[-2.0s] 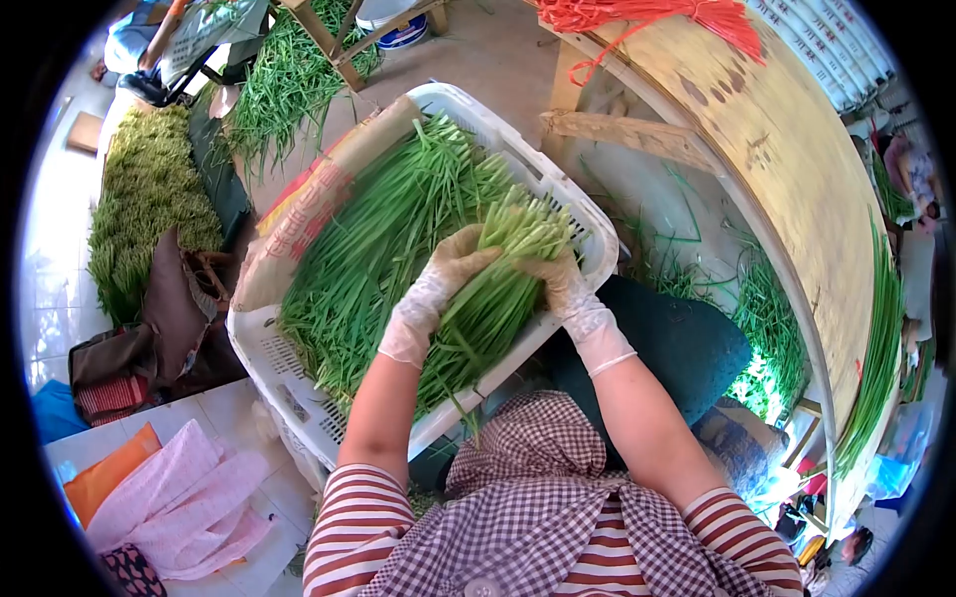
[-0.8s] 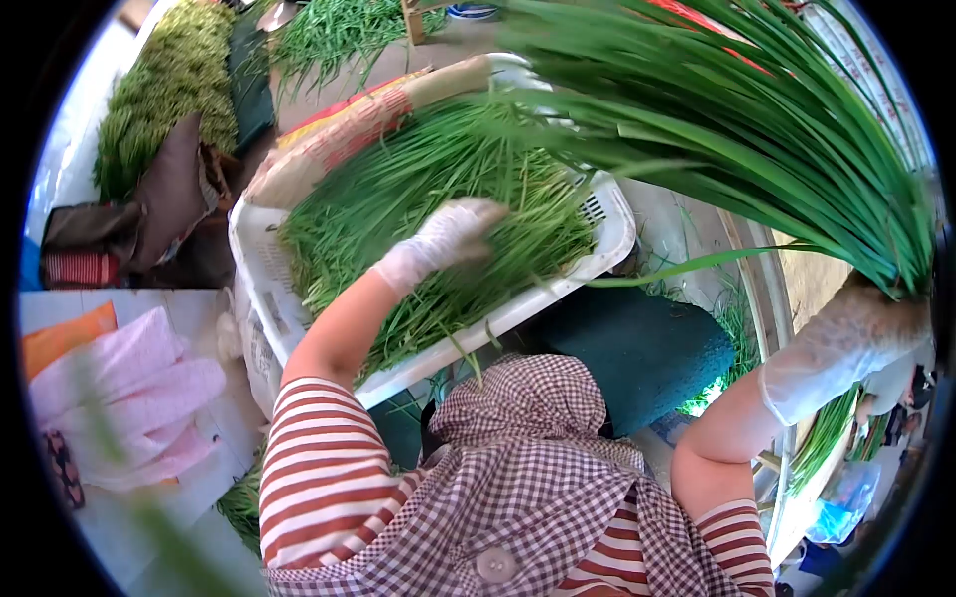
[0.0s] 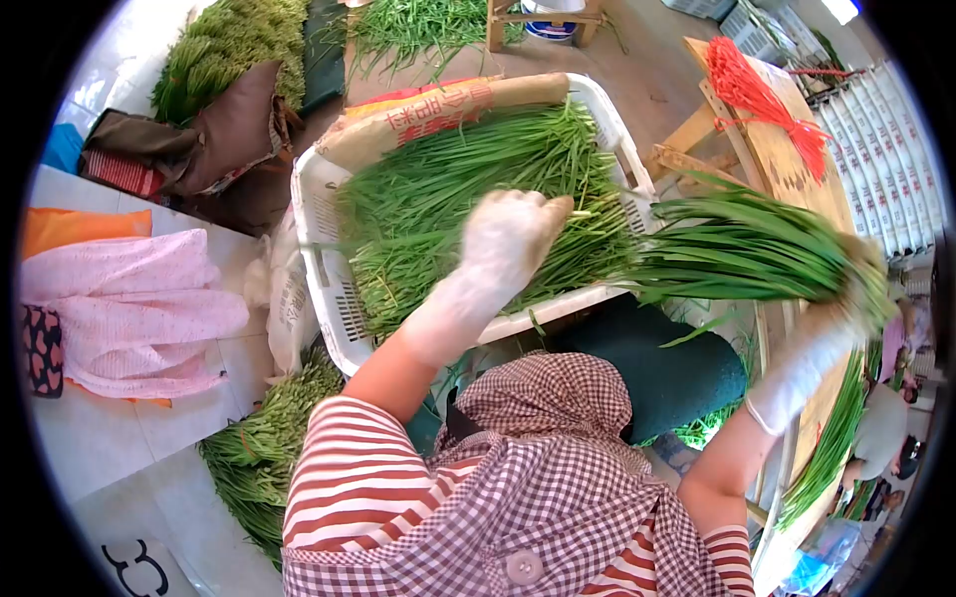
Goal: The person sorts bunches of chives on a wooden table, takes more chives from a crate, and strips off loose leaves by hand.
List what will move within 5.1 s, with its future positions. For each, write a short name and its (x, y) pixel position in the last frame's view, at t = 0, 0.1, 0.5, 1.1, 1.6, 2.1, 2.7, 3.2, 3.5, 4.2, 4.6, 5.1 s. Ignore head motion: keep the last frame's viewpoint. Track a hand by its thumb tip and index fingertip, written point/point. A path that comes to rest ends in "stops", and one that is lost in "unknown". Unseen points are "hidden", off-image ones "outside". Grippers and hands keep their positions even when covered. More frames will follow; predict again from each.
bunch of green chives: (754, 251) (793, 245) (820, 289) (854, 344) (847, 407) (928, 324) hidden (832, 386) (812, 405) (795, 398) stops
left hand: (540, 224)/(547, 208) (532, 258)/(531, 231) (503, 238)/(497, 209) (780, 363)/(767, 370) (877, 348)/(868, 346) (923, 358)/(934, 322) unknown
right hand: (862, 261)/(874, 251) (902, 312)/(912, 293) unknown

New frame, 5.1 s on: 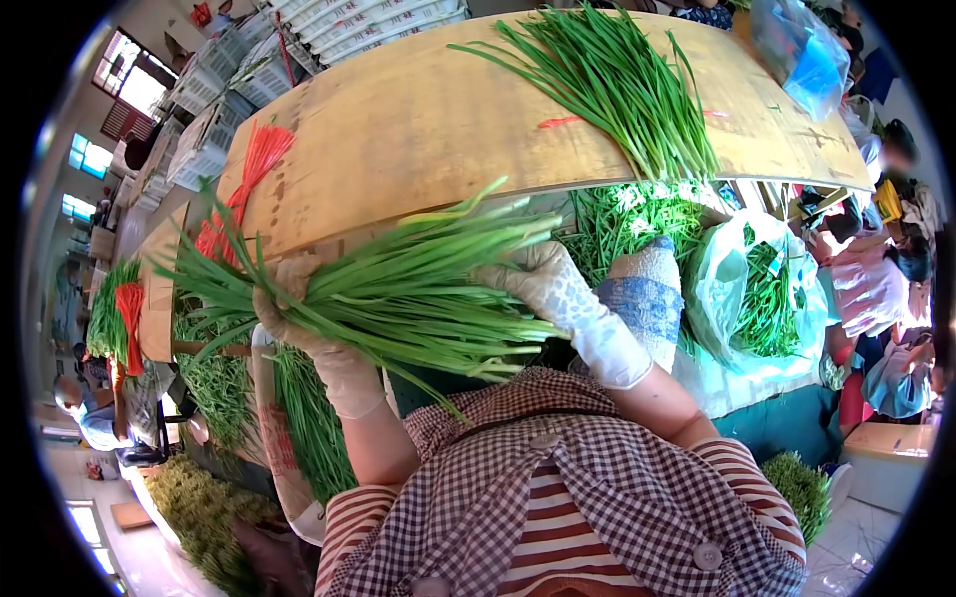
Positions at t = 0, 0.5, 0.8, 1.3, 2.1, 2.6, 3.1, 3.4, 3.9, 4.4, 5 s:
bunch of green chives: (396, 296) (388, 300) (379, 306) (380, 321) (368, 315) (362, 314) (380, 317) (382, 316) (370, 309) (362, 304) (362, 297)
left hand: (254, 291)/(266, 297) (259, 286)/(288, 279) (259, 291)/(274, 295) (247, 303)/(258, 305) (239, 323)/(251, 323) (237, 319)/(247, 322) (264, 271)/(279, 285) (272, 265)/(284, 272) (256, 279)/(275, 274) (260, 287)/(275, 273) (255, 279)/(267, 286)
right hand: (486, 277)/(483, 261) (519, 267)/(514, 236) (497, 269)/(486, 253) (505, 247)/(486, 221) (540, 236)/(527, 250) (558, 244)/(557, 232) (475, 277)/(471, 257) (501, 263)/(503, 254) (518, 278)/(517, 250) (559, 234)/(550, 216) (579, 223)/(575, 219)

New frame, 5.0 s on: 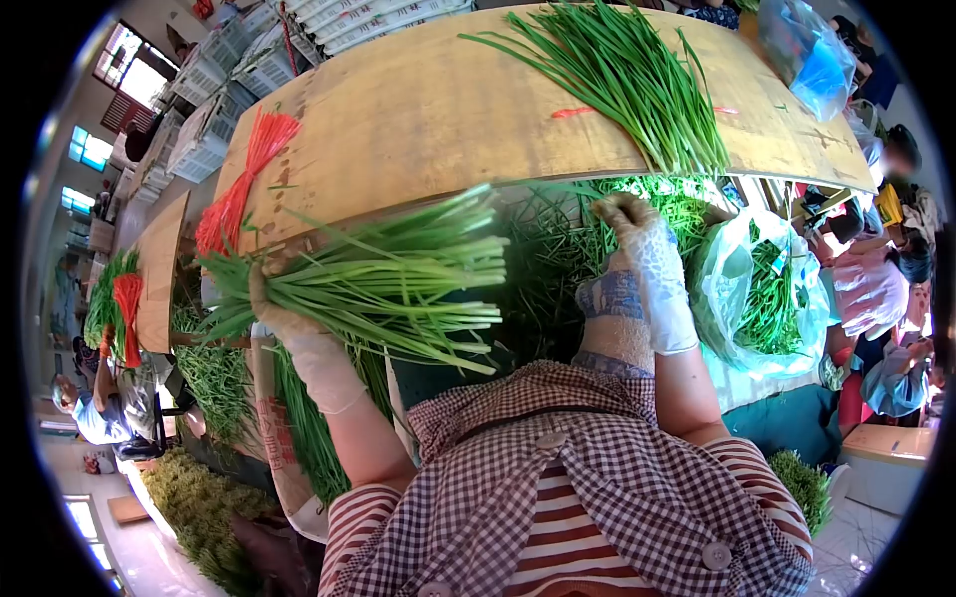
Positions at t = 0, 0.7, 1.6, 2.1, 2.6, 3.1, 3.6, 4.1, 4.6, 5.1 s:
bunch of green chives: (370, 284) (370, 297) (378, 284) (372, 293) (383, 288) (388, 293) (354, 285) (361, 287) (381, 285) (374, 283)
left hand: (259, 264)/(272, 270) (258, 279)/(270, 287) (264, 265)/(279, 277) (256, 274)/(267, 279) (273, 265)/(288, 271) (277, 261)/(290, 265) (242, 291)/(250, 288) (255, 291)/(262, 279) (269, 268)/(285, 269) (260, 263)/(270, 257)
right hand: (593, 212)/(588, 209) (597, 217)/(597, 209) (545, 244)/(544, 204) (579, 221)/(573, 222) (482, 267)/(483, 242) (525, 287)/(522, 271) (566, 252)/(559, 243) (531, 243)/(530, 221) (478, 256)/(473, 243) (596, 241)/(571, 241)

